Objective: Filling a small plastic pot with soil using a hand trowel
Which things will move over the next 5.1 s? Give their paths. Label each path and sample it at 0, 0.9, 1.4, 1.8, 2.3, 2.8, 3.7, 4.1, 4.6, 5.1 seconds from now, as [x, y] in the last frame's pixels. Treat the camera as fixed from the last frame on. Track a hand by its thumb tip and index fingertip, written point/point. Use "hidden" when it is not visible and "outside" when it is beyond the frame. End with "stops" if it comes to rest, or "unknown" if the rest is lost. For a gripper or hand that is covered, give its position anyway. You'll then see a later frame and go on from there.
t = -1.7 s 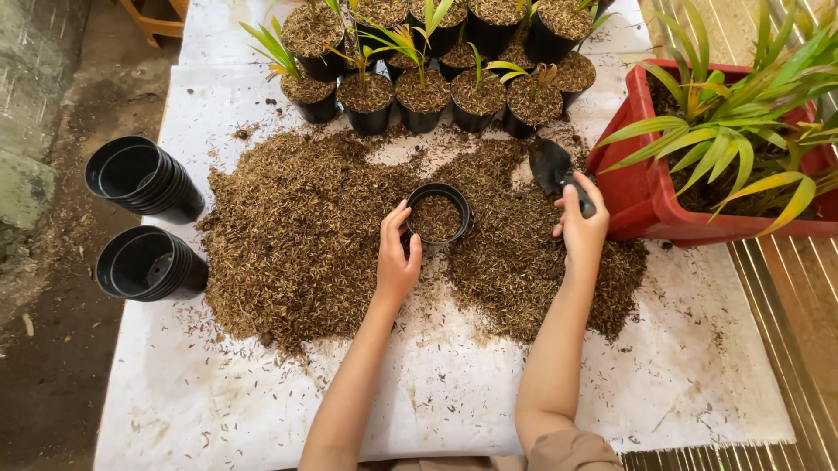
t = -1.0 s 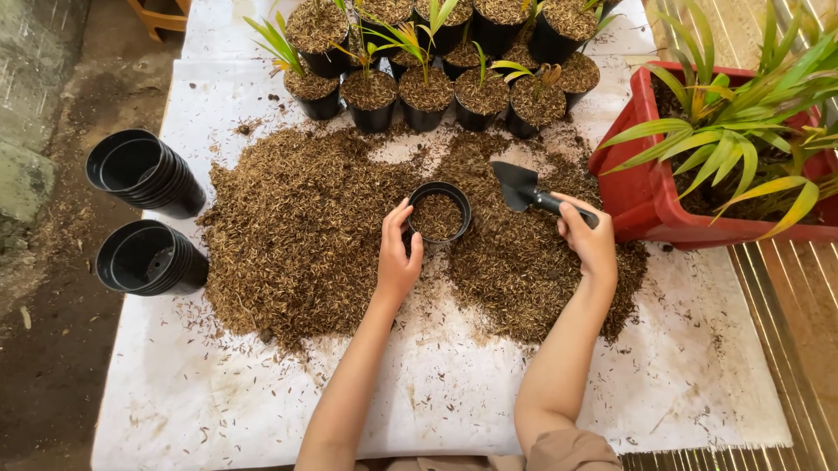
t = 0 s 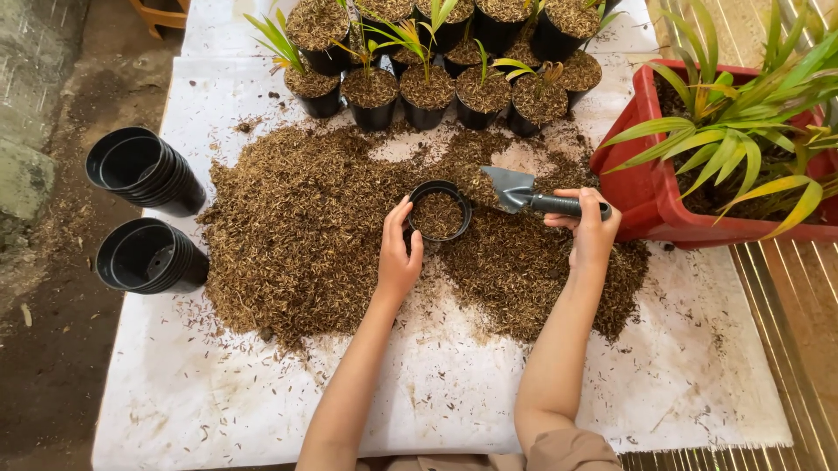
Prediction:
black hand trowel: [534, 199] [490, 209] [500, 204] [511, 195] [523, 191] [569, 181] [528, 195] [541, 198] [526, 194] [548, 188]
right hand: [581, 191]/[560, 197] [524, 194]/[508, 200] [538, 195]/[521, 199] [566, 190]/[541, 197] [561, 188]/[542, 197] [599, 187]/[582, 191] [570, 187]/[549, 192] [601, 189]/[570, 197] [583, 196]/[557, 198] [617, 191]/[585, 196]

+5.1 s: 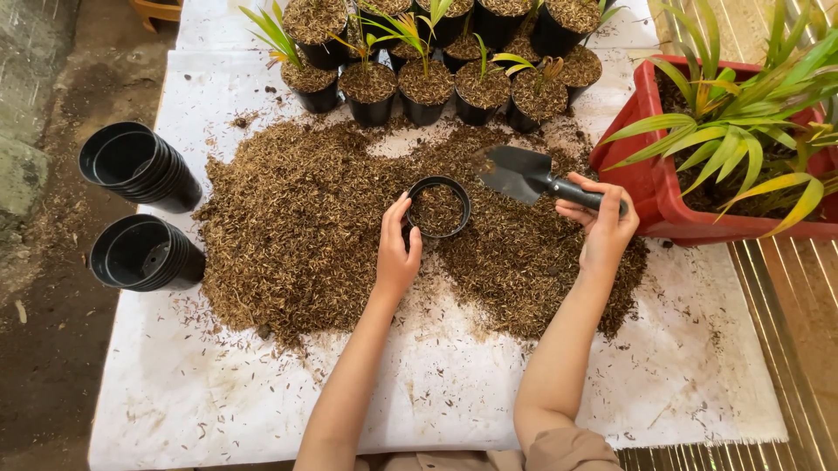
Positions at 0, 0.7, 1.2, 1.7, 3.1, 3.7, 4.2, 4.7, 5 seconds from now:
black hand trowel: [547, 184] [538, 191] [496, 173] [569, 193] [539, 200] [534, 191] [492, 202] [493, 200] [497, 196]
right hand: [617, 187]/[584, 192] [582, 187]/[563, 197] [535, 172]/[517, 181] [631, 187]/[599, 194] [603, 185]/[577, 198] [605, 186]/[582, 194] [550, 181]/[530, 195] [548, 185]/[529, 199] [551, 187]/[530, 203]

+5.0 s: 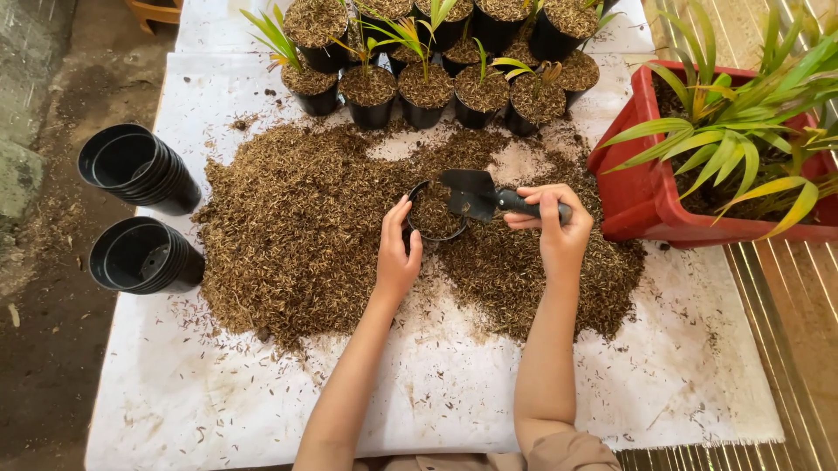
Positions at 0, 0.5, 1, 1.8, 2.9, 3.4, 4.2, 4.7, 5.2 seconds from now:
black hand trowel: [498, 199] [513, 203] [528, 192] [561, 191] [532, 199] [516, 196] [502, 209] [540, 182] [539, 191]
right hand: [552, 190]/[530, 206] [572, 192]/[549, 210] [585, 188]/[563, 201] [609, 194]/[586, 205] [601, 190]/[575, 201] [584, 187]/[558, 204] [564, 194]/[538, 215] [563, 200]/[550, 189] [552, 211]/[555, 186]

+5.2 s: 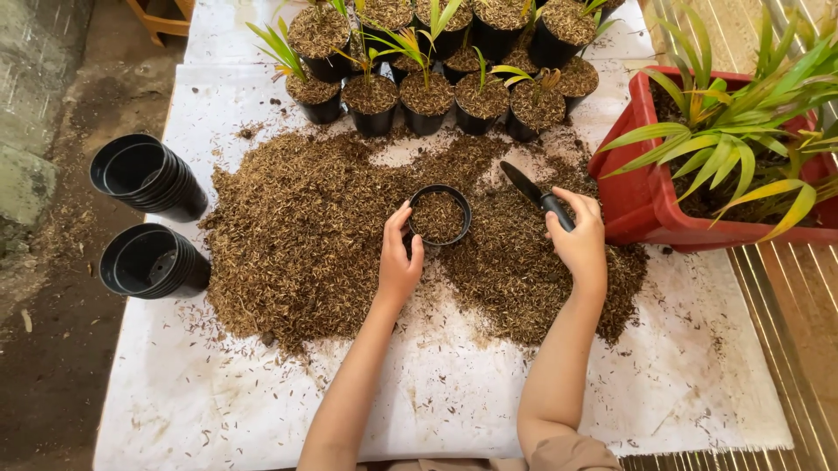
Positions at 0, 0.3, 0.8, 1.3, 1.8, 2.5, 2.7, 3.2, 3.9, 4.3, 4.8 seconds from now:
black hand trowel: [540, 196] [531, 201] [544, 176] [545, 180] [500, 187] [516, 190] [491, 196] [493, 192] [491, 194] [478, 196] [487, 194]
right hand: [552, 216]/[555, 192] [535, 213]/[551, 197] [550, 195]/[559, 185] [498, 205]/[507, 187] [468, 196]/[480, 184] [497, 193]/[489, 181] [482, 201]/[480, 195] [476, 187]/[471, 172] [477, 187]/[475, 171] [467, 190]/[461, 174] [466, 190]/[461, 179]

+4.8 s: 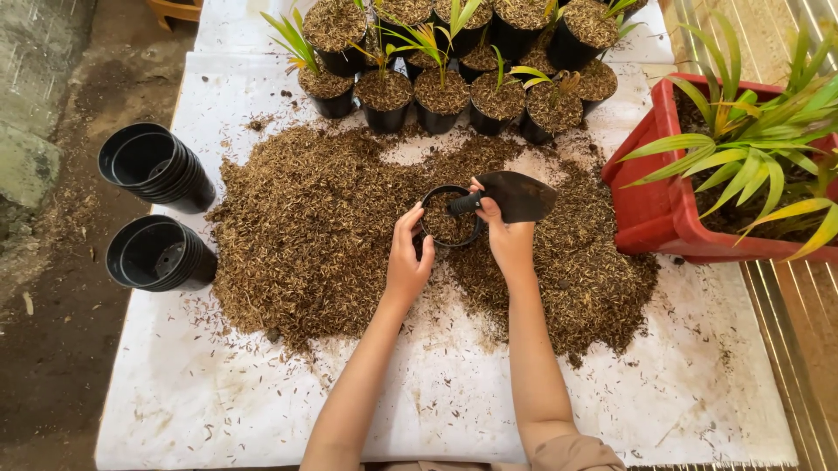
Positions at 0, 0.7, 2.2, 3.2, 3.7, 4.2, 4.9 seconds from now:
black hand trowel: [501, 199] [510, 197] [492, 198] [490, 212] [496, 216] [507, 210] [478, 217]
right hand: [481, 194]/[475, 182] [493, 190]/[488, 175] [479, 190]/[474, 173] [469, 212]/[461, 201] [475, 218]/[469, 205] [487, 206]/[479, 194] [459, 219]/[452, 205]

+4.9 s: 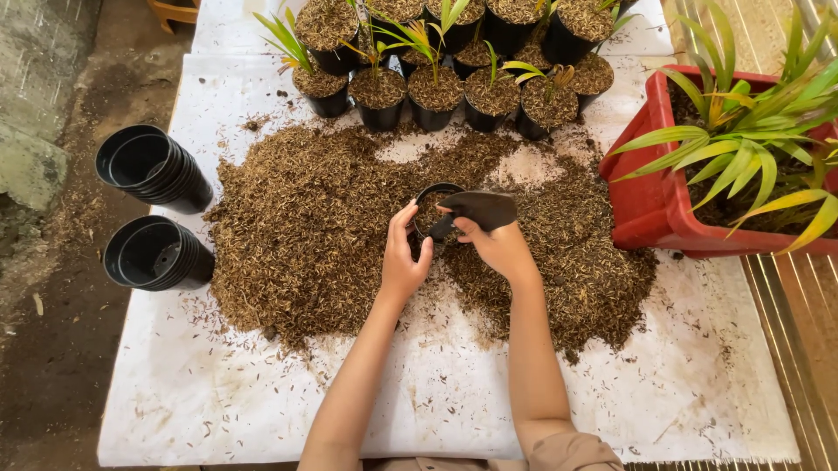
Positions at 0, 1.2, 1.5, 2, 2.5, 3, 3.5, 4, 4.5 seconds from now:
black hand trowel: [470, 213] [463, 207] [476, 201] [501, 198] [491, 198] [482, 208] [507, 203] [506, 197] [552, 191]
right hand: [450, 215]/[444, 202] [450, 205]/[442, 190] [459, 198]/[450, 184] [485, 192]/[476, 176] [473, 196]/[464, 183] [459, 214]/[461, 192] [489, 199]/[488, 188] [488, 192]/[483, 180] [548, 201]/[551, 199]

